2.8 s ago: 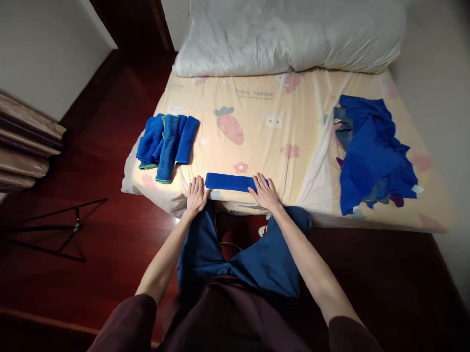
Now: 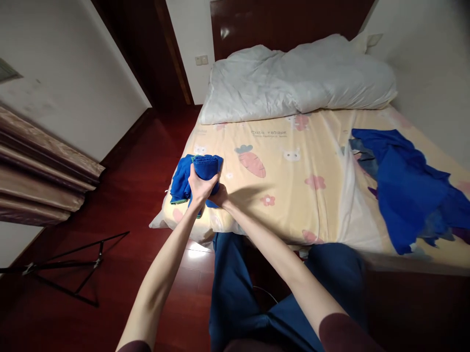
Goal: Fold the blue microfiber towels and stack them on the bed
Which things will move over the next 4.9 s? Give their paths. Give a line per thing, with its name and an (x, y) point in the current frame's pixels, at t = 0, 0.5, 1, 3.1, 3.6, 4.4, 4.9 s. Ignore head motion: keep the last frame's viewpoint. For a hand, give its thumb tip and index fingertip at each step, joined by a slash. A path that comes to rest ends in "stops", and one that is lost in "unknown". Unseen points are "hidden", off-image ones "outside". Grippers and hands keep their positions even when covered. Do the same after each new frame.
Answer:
blue microfiber towel: (208, 174) (203, 180) (205, 183) (211, 182) stops
blue microfiber towel: (411, 191) (411, 191) (411, 191) (412, 182) (439, 194) (442, 215) (331, 279)
left hand: (219, 172)/(203, 165) (212, 180)/(200, 176) (213, 181)/(200, 175) unknown

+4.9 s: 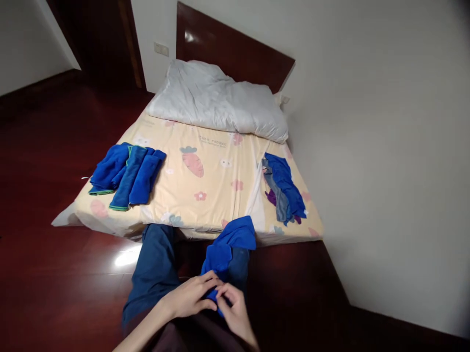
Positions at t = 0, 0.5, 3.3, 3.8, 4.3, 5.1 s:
blue microfiber towel: (228, 252) (229, 252) (148, 293) (198, 216) (212, 195) (232, 186)
left hand: (218, 308)/(225, 289) (208, 294)/(204, 283) unknown
right hand: (212, 297)/(214, 301) (215, 288)/(224, 286) (240, 296)/(234, 297) (300, 213)/(294, 210) (320, 231)/(315, 229) (305, 184)/(305, 183)

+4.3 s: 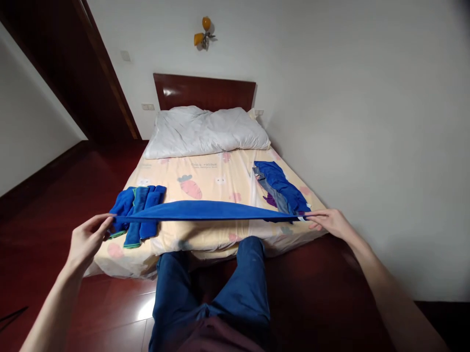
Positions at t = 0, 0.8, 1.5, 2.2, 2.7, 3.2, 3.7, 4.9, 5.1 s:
blue microfiber towel: (209, 210) (225, 198) (219, 209) (223, 218) (217, 214) stops
right hand: (306, 216)/(305, 216) (287, 179)/(288, 178) (271, 216)/(268, 217) (277, 230)/(272, 230) (226, 209)/(227, 200) (216, 218)/(216, 210) (255, 216)/(258, 210) (231, 202)/(231, 196) (248, 198)/(251, 192)

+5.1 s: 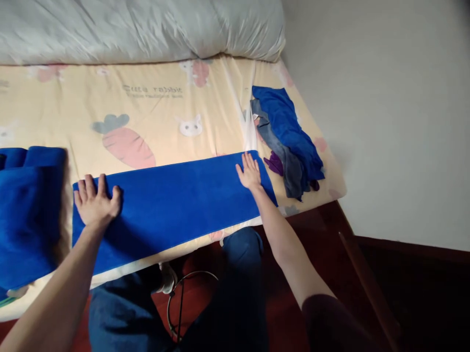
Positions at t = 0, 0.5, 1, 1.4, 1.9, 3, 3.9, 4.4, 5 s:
blue microfiber towel: (180, 206) (180, 206) (180, 206) (180, 206) (180, 206) (180, 206) (180, 206) (193, 200) (195, 200)
left hand: (119, 187)/(103, 175) (114, 182)/(100, 171) (113, 210)/(98, 194) (112, 336)/(96, 314) (119, 349)/(100, 326) (119, 348)/(101, 326) (179, 181)/(184, 176) (188, 167)/(183, 160) (188, 160)/(188, 156)
right hand: (238, 165)/(243, 153) (248, 159)/(253, 149) (256, 177)/(260, 163) (269, 219)/(277, 205) (201, 278)/(198, 255) (202, 249)/(202, 247) (201, 242)/(195, 245) (201, 238)/(194, 241) (204, 244)/(197, 244)

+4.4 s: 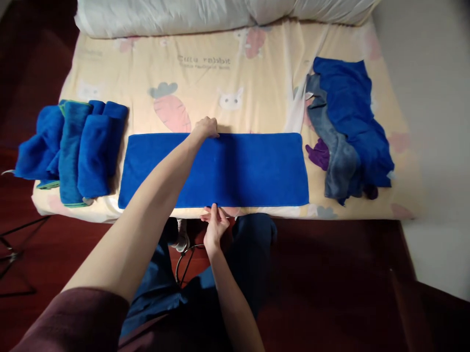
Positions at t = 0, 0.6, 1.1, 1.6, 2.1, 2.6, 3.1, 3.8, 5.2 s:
blue microfiber towel: (216, 170) (218, 170) (218, 170) (221, 176) hidden hidden hidden (129, 220) (172, 183)
left hand: (218, 139)/(215, 131) (219, 131)/(221, 127) (219, 127)/(223, 125) (211, 85)/(214, 86) unknown
right hand: (215, 204)/(209, 207) (217, 210)/(211, 210) (219, 212)/(216, 210) (245, 233)/(244, 223) unknown

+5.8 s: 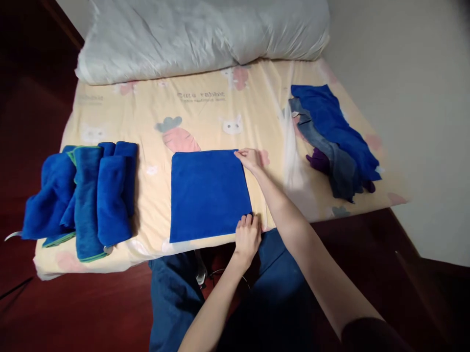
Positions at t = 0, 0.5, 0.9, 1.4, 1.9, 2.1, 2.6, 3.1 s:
blue microfiber towel: (210, 194) (210, 194) (210, 194) (215, 189) (213, 191) stops
left hand: (257, 224)/(258, 220) (256, 231)/(259, 229) (213, 185)/(218, 182) (180, 155)/(181, 153) (181, 155)/(179, 154) (178, 150)/(175, 147) (199, 161)/(194, 150) (199, 228)/(199, 209)

